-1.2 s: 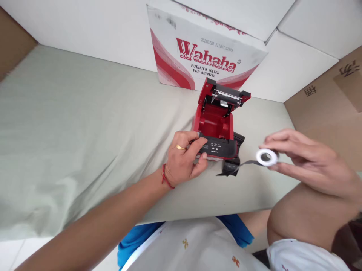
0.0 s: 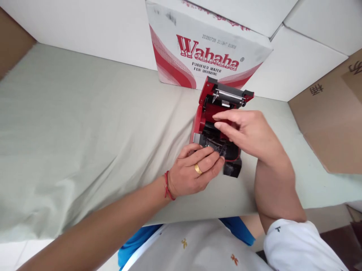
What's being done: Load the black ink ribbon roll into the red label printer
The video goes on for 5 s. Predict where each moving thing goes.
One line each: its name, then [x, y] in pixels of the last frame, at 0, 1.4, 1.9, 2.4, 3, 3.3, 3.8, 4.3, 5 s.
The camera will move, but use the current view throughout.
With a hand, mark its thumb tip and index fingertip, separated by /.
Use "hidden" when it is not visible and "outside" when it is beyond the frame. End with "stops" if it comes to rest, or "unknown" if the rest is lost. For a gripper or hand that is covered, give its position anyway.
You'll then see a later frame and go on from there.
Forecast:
black ink ribbon roll: [214, 131] [214, 131] [214, 131] [214, 131] [214, 131] [214, 131] [213, 128] [245, 126] [252, 159]
left hand: [216, 164]/[224, 162] [211, 163]/[229, 162] [194, 135]/[194, 122] [197, 138]/[205, 102] [200, 139]/[200, 98] [199, 140]/[202, 102] [198, 138]/[203, 106] stops
right hand: [215, 122]/[209, 120] [233, 136]/[222, 146] [221, 160]/[207, 168] [217, 159]/[208, 169] [219, 158]/[213, 168] [208, 158]/[205, 161] [216, 131]/[214, 130] [243, 135]/[243, 125] [238, 142]/[233, 135]

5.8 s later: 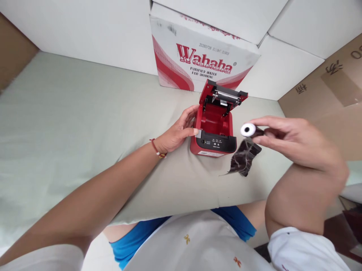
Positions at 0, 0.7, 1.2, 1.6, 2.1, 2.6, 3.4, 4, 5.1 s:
black ink ribbon roll: [252, 131] [213, 119] [212, 124] hidden hidden hidden hidden [213, 125] [259, 128]
left hand: [199, 133]/[203, 106] [212, 159]/[219, 152] [210, 152]/[220, 151] [213, 154]/[219, 151] [196, 134]/[209, 131] [198, 130]/[196, 106] [197, 134]/[198, 105] [197, 126]/[195, 108] [196, 122]/[197, 115]
right hand: [250, 137]/[241, 129] [215, 120]/[208, 115] [228, 94]/[224, 83] [223, 137]/[215, 127] [225, 136]/[216, 129] [218, 149]/[212, 141] [215, 150]/[207, 143] [223, 122]/[219, 123] [254, 134]/[250, 128]

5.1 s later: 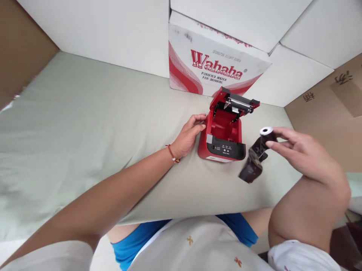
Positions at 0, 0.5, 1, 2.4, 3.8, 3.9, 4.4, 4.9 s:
black ink ribbon roll: [256, 159] [257, 152] [284, 165] [223, 130] stops
black ink ribbon roll: [268, 135] [246, 145] stops
left hand: [205, 126]/[205, 119] [204, 125]/[205, 119] [204, 125]/[205, 119] [224, 160]/[237, 158] [212, 139]/[212, 111] [210, 138]/[211, 108] [211, 141]/[210, 105] [212, 139]/[212, 112]
right hand: [262, 141]/[258, 134] [258, 149]/[257, 145] [279, 170]/[272, 162] [244, 103]/[236, 99] [232, 164]/[223, 158] [231, 162]/[223, 158] [230, 161]/[224, 158] [226, 130]/[221, 128]

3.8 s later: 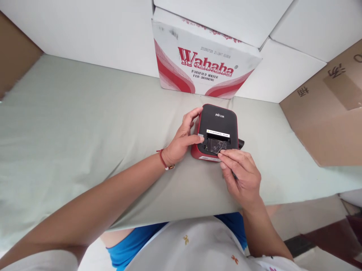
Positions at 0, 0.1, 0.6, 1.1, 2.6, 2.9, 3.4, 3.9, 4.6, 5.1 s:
black ink ribbon roll: [214, 129] [214, 129] [214, 129] [217, 128] hidden [253, 170] stops
black ink ribbon roll: [240, 143] [240, 143] [240, 143] [240, 143] [246, 165] [231, 132] [216, 122] [215, 127] stops
left hand: [204, 138]/[204, 110] [202, 137]/[203, 107] [203, 141]/[201, 104] [204, 139]/[205, 111] [203, 138]/[205, 112] [203, 138]/[205, 112] [202, 138]/[205, 112] [208, 159]/[216, 146] [209, 154]/[223, 151] [197, 135]/[210, 129]
right hand: [224, 163]/[214, 157] [223, 162]/[215, 157] [222, 160]/[215, 157] [219, 129]/[214, 127] [242, 166]/[236, 163] [230, 138]/[222, 129] [216, 125]/[209, 117] [239, 97]/[234, 86] [230, 131]/[224, 141] [231, 132]/[223, 140]

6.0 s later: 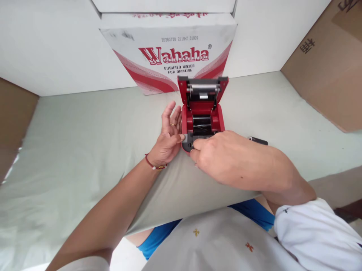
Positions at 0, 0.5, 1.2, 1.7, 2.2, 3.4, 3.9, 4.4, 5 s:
black ink ribbon roll: [259, 142] [259, 142] [259, 142] [259, 142] [260, 152] [207, 123] [207, 123] hidden hidden
black ink ribbon roll: [202, 121] [200, 120] [209, 116] [235, 128] stops
left hand: [187, 139]/[175, 103] [185, 139]/[181, 109] [184, 138]/[182, 110] [184, 136]/[181, 110] [183, 136]/[182, 110] [197, 153]/[208, 149] [201, 154]/[219, 149] [201, 154]/[219, 148] [178, 139]/[177, 107]
right hand: [207, 158]/[209, 167] [210, 119]/[207, 121] [218, 120]/[213, 117] [239, 113]/[237, 114] [257, 155]/[250, 152] [207, 100]/[203, 107] [206, 103]/[201, 109] unknown

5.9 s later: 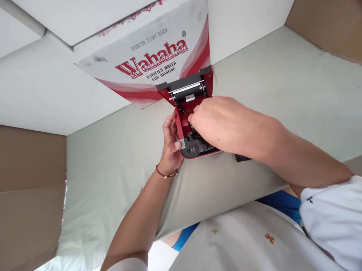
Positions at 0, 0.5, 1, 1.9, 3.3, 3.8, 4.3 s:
black ink ribbon roll: hidden hidden [251, 88] [252, 116] [252, 116] [252, 116] hidden
black ink ribbon roll: [243, 158] [243, 158] [243, 158] hidden [197, 125] [198, 121] hidden
left hand: [182, 146]/[174, 114] [179, 146]/[173, 115] [179, 145]/[174, 115] [178, 144]/[173, 115] [196, 157]/[203, 146] [197, 156]/[212, 151] [197, 156]/[211, 149]

